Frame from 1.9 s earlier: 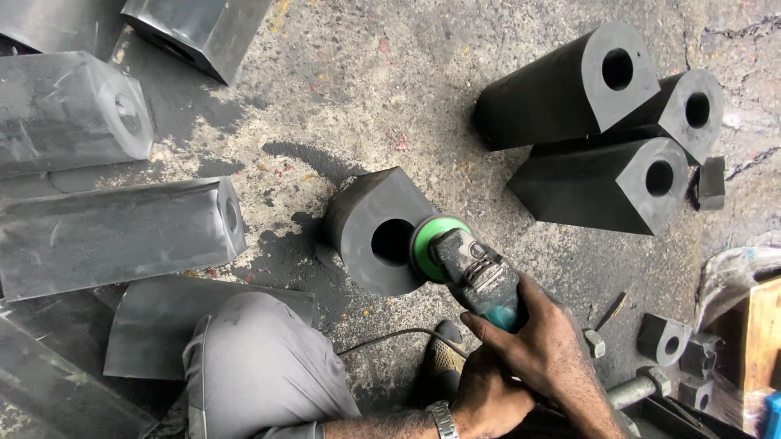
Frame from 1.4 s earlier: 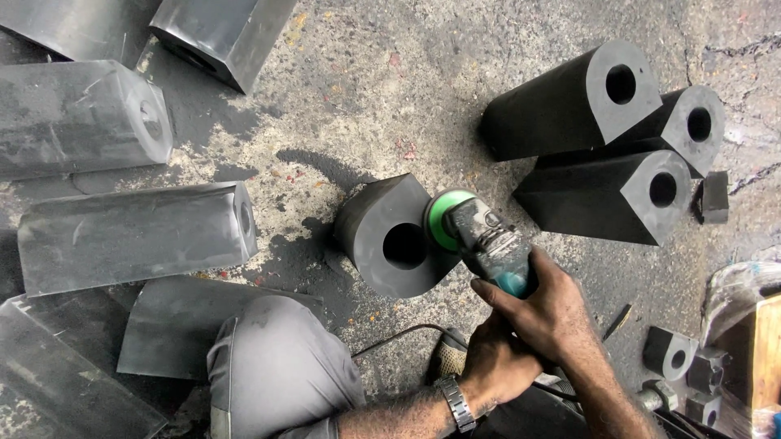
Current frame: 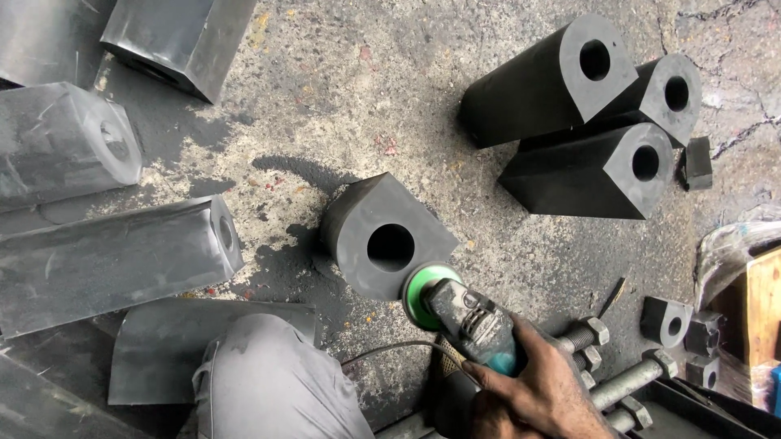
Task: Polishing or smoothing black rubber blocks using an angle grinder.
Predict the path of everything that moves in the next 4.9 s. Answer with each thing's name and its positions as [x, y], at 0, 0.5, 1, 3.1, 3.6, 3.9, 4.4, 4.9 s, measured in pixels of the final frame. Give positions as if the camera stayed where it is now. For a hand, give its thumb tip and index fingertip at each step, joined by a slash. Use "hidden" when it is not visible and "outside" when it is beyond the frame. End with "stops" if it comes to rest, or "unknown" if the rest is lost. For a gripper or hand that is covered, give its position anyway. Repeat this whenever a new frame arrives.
angle grinder with green disc: [473, 327] [486, 317] [485, 289] hidden hidden hidden [447, 298] [382, 307]
black D-shaped rubber block: [383, 238] [383, 238] [383, 238] [321, 240] [412, 255] [399, 247] [399, 259] [399, 244]
right hand: [475, 367]/[502, 312] [481, 358]/[510, 317] [477, 331]/[507, 293] unknown

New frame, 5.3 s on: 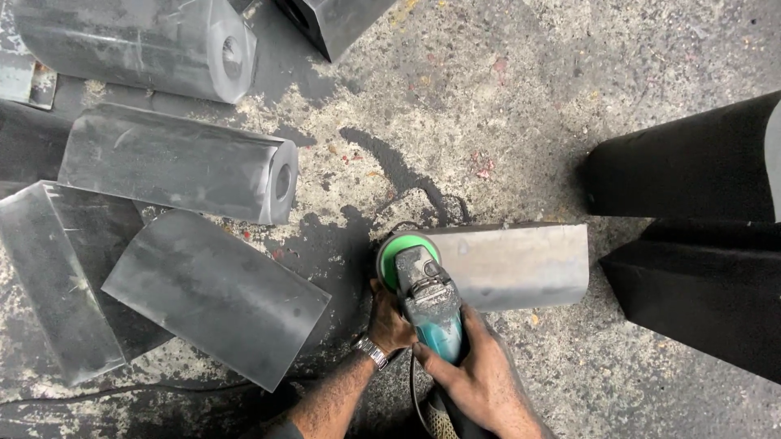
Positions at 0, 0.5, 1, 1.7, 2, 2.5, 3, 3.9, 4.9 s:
angle grinder with green disc: [428, 302] [462, 294] [567, 299] [597, 302] [565, 302] [635, 348] [592, 353] [495, 353] [518, 299]
black D-shaped rubber block: [491, 266] [491, 267] [477, 267] [479, 268] [477, 263] [491, 258] [474, 191] [442, 203] [451, 202]
left hand: [433, 325]/[417, 273] [438, 318]/[416, 274] [441, 314]/[415, 270] [442, 312]/[418, 271] [442, 312]/[420, 274] [436, 284]/[420, 263] [423, 221]/[402, 205] [372, 212]/[378, 205] [384, 220]/[393, 213]
right hand: [420, 354]/[455, 302] [448, 339]/[482, 301] [546, 311]/[569, 307] [575, 304]/[598, 305] [556, 316]/[585, 306] [623, 364]/[634, 356] [579, 378]/[593, 370] [489, 398]/[518, 356] [502, 335]/[531, 308]

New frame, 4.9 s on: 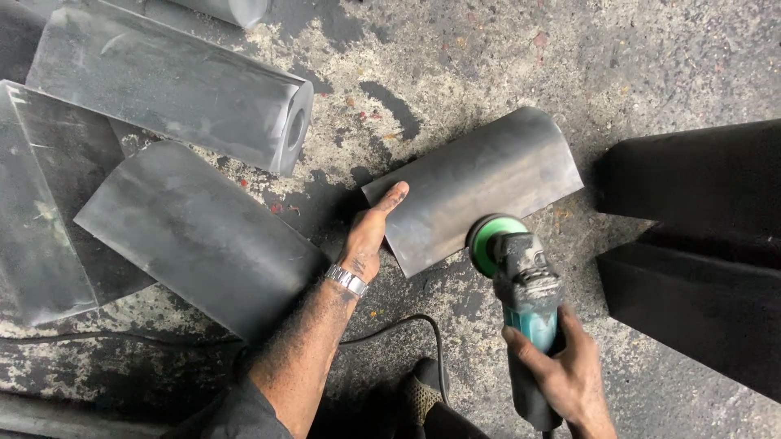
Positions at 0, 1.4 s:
angle grinder with green disc: [527, 302] [616, 309]
black D-shaped rubber block: [473, 188] [461, 200]
right hand: [507, 338]/[536, 312] [603, 333]/[619, 309]

